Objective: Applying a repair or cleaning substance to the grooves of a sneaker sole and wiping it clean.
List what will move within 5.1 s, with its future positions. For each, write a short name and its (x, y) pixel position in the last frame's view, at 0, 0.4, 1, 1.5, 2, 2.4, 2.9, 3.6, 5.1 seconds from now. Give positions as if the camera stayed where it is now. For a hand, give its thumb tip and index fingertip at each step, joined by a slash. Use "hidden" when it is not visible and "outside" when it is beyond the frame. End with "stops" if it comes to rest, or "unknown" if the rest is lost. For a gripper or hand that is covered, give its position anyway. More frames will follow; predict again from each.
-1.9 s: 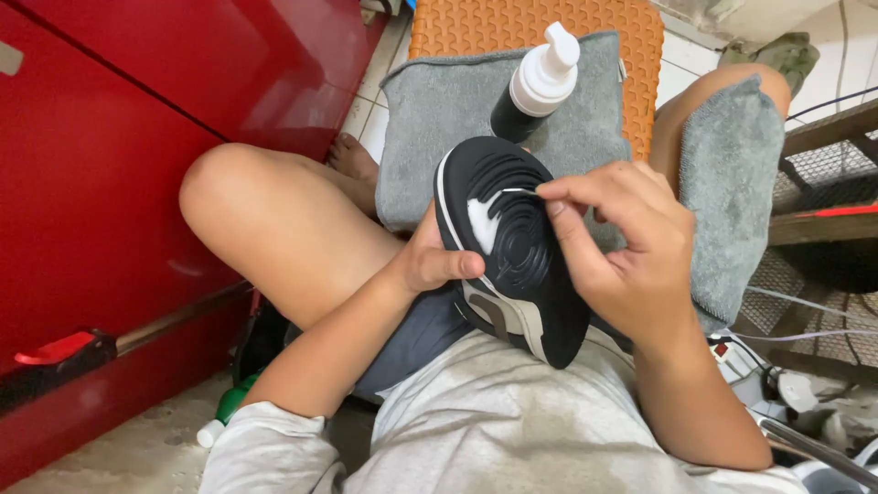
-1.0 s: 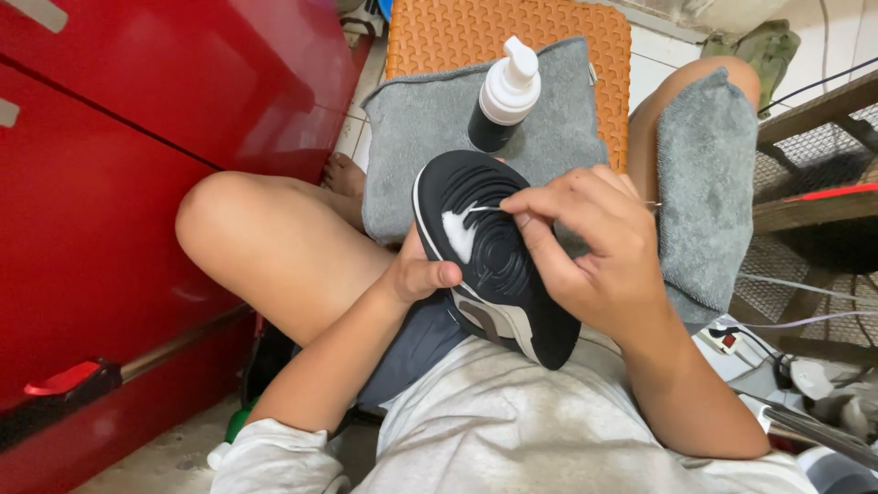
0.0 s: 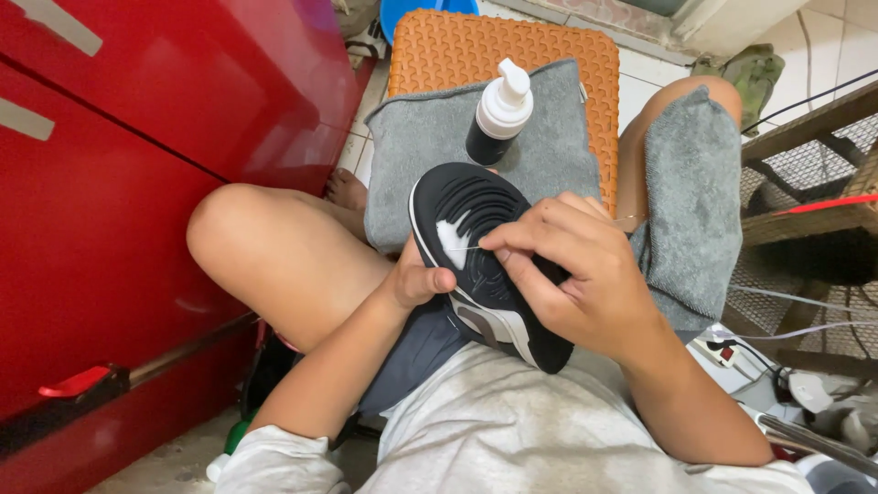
thin metal pick: (477, 247) (479, 224) (480, 234) (483, 227) (488, 218) (474, 230) (473, 236) (484, 214) (486, 210)
right hand: (502, 243)/(485, 245) (502, 223)/(490, 225) (500, 230)/(489, 233) (509, 226)/(491, 227) (512, 219)/(499, 220) (497, 228)/(483, 231) (496, 234)/(483, 236) (509, 216)/(496, 218) (512, 211)/(498, 213)

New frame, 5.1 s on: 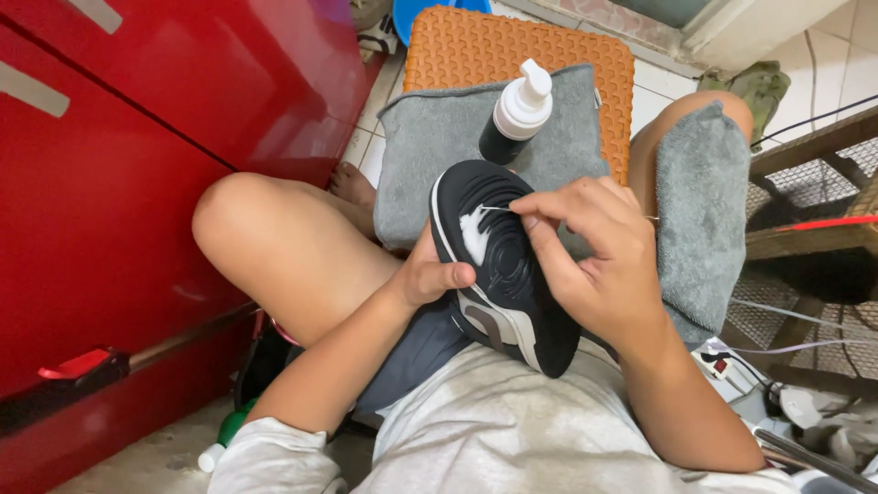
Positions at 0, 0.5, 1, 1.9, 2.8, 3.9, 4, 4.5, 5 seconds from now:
thin metal pick: (505, 209) (482, 240) (490, 225) (486, 234) (490, 232) stops
left hand: (471, 269)/(495, 182) (469, 272)/(490, 194) (473, 269)/(493, 189) (478, 268)/(500, 195) stops
right hand: (530, 211)/(517, 212) (504, 241)/(492, 238) (510, 226)/(500, 226) (503, 232)/(494, 231) (509, 230)/(500, 229) stops

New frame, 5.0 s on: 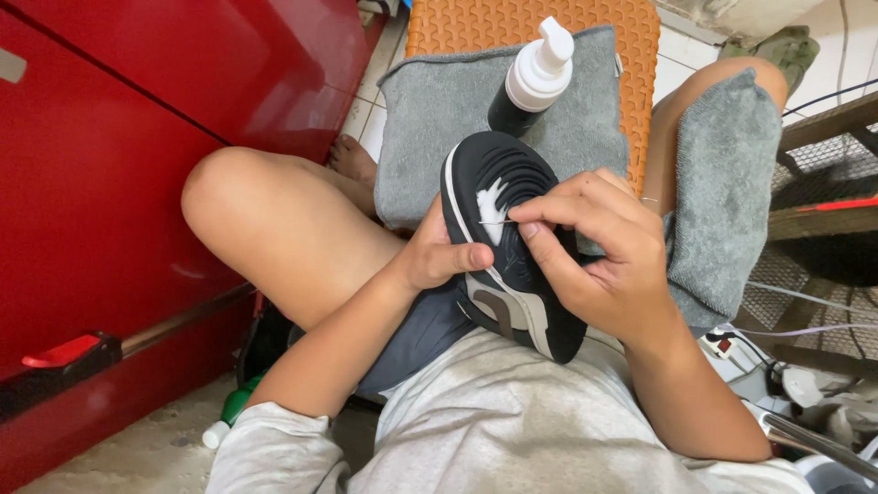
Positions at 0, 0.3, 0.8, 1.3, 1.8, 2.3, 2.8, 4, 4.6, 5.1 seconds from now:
black-soled sneaker: (512, 248) (511, 248) (510, 248) (510, 248) (513, 248) (513, 253) (529, 256) (687, 295) (645, 294) (643, 292)
thin metal pick: (503, 221) (503, 220) (504, 219) (510, 214) (523, 196) (517, 204) (543, 217) (704, 307) (665, 301) (684, 273)
left hand: (491, 250)/(512, 179) (490, 251)/(511, 174) (490, 249)/(511, 173) (487, 251)/(506, 171) (486, 253)/(506, 168) (481, 262)/(509, 161) (498, 279)/(533, 159) (613, 361)/(754, 235) (576, 362)/(715, 226) (577, 359)/(709, 227)
right hand: (526, 215)/(514, 216) (527, 215)/(514, 216) (527, 211)/(516, 215) (529, 211)/(520, 210) (544, 193)/(533, 196) (539, 203)/(527, 203) (574, 218)/(557, 217) (747, 299)/(727, 303) (707, 299)/(687, 299) (728, 270)/(706, 273)

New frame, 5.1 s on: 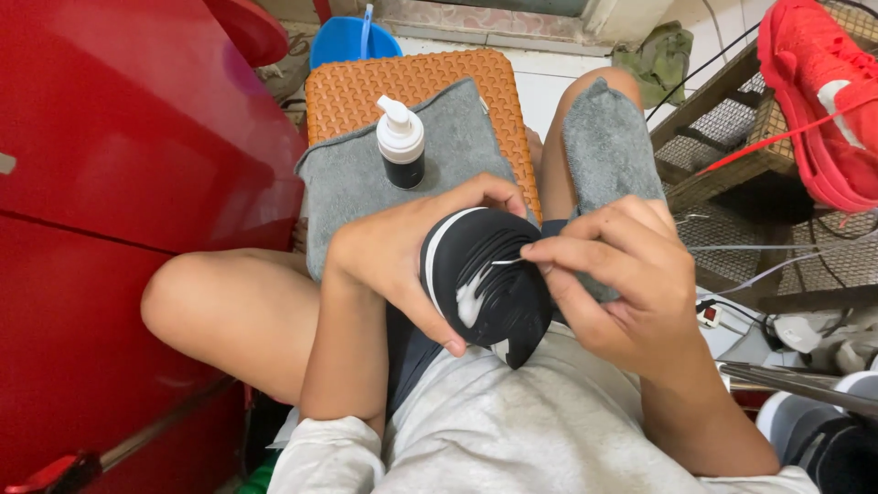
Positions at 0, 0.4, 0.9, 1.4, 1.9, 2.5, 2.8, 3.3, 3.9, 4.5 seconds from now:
thin metal pick: (517, 259) (484, 291) (483, 292) (490, 286) (490, 285) (489, 285) (499, 264) (497, 263) (486, 282) (485, 285)
right hand: (550, 247)/(531, 255) (512, 280)/(494, 286) (512, 280)/(494, 286) (521, 274)/(499, 280) (524, 275)/(501, 282) (523, 271)/(504, 274) (527, 258)/(510, 259) (527, 256)/(508, 259) (517, 270)/(496, 278) (514, 274)/(496, 280)

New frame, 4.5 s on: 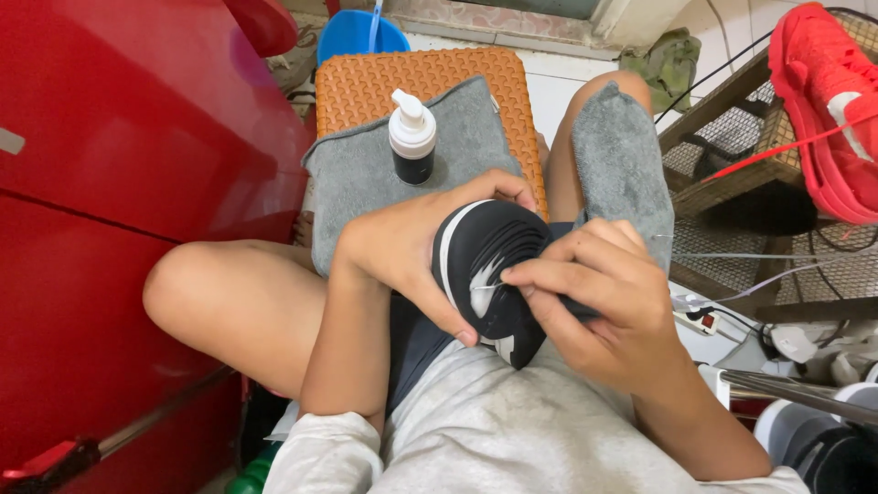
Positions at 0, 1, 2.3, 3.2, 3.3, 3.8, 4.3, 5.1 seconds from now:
thin metal pick: (498, 284) (493, 286) (498, 275) (483, 298) (493, 276) (482, 293) (491, 274) (494, 272)
left hand: (469, 345)/(530, 212) (458, 334)/(520, 206) (453, 335)/(514, 205) (446, 335)/(510, 207) (451, 332)/(512, 203) (447, 334)/(510, 203) (451, 331)/(514, 205) (455, 327)/(516, 199)
right hand: (527, 274)/(510, 279) (520, 274)/(501, 281) (529, 267)/(508, 272) (517, 285)/(491, 292) (523, 270)/(501, 276) (511, 284)/(489, 289) (523, 265)/(503, 270) (523, 263)/(504, 267)

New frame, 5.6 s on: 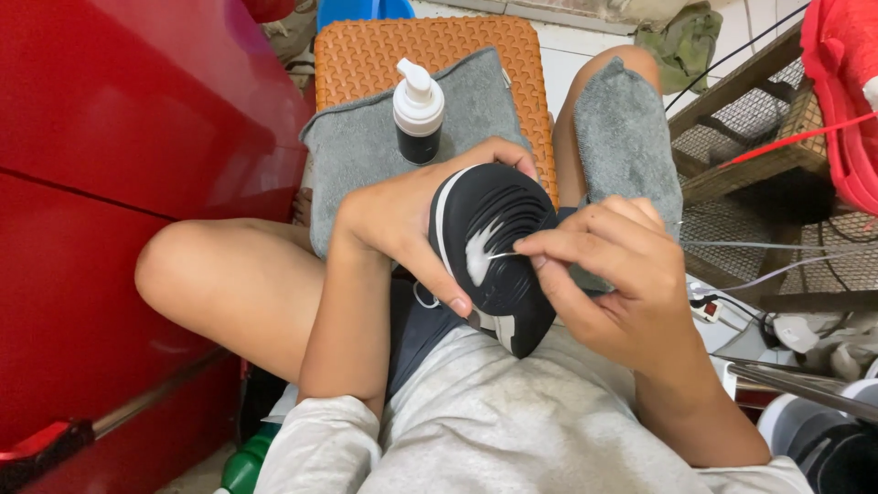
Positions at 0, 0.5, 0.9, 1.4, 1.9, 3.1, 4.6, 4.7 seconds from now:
thin metal pick: (509, 254) (510, 254) (508, 257) (517, 241) (515, 239) (510, 241) (680, 152) (676, 146)
left hand: (462, 318)/(531, 182) (458, 319)/(531, 187) (459, 319)/(531, 184) (458, 315)/(531, 181) (459, 314)/(530, 178) (460, 307)/(532, 178) (443, 284)/(525, 188) (442, 283)/(523, 184)
right hand: (542, 246)/(522, 249) (543, 244)/(524, 250) (539, 248)/(521, 255) (546, 233)/(529, 240) (542, 231)/(526, 238) (540, 232)/(523, 240) (659, 146)/(673, 128) (631, 142)/(668, 106)

